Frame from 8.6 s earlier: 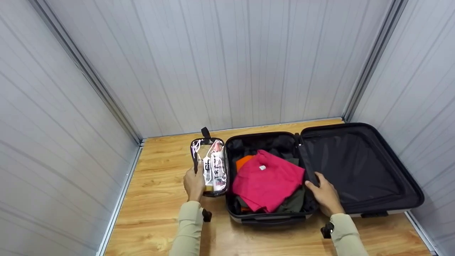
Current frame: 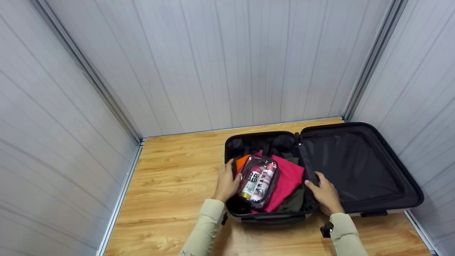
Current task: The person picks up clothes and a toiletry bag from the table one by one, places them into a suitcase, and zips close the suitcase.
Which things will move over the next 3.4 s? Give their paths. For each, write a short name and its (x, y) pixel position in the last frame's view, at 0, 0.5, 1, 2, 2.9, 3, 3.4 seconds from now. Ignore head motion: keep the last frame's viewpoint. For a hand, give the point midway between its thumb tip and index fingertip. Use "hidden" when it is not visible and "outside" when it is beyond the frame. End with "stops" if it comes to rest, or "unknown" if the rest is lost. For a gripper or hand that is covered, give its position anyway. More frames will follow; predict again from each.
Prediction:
white hard-shell suitcase with black lining: (313, 173) (313, 173) (313, 173) (312, 172) (315, 169) (315, 168) (311, 161)
left hand: (234, 165) (227, 178) stops
right hand: (309, 174) (309, 174) (312, 174) (386, 209) (386, 196) (385, 192) (372, 180)

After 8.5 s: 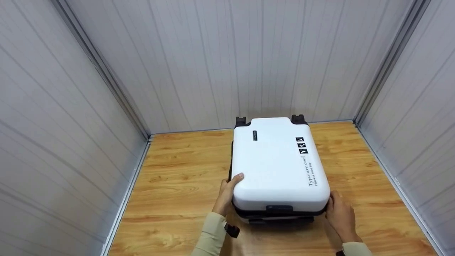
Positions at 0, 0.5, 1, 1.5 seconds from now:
left hand: (235, 176) (235, 174) (296, 187) (299, 186)

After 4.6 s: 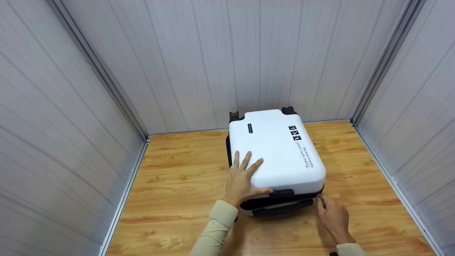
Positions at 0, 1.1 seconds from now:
right hand: (317, 200) (308, 203)

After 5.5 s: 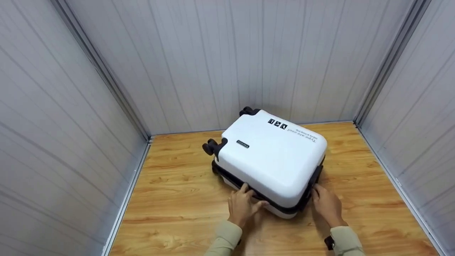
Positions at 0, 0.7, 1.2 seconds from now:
left hand: (259, 198) (230, 178) (228, 176)

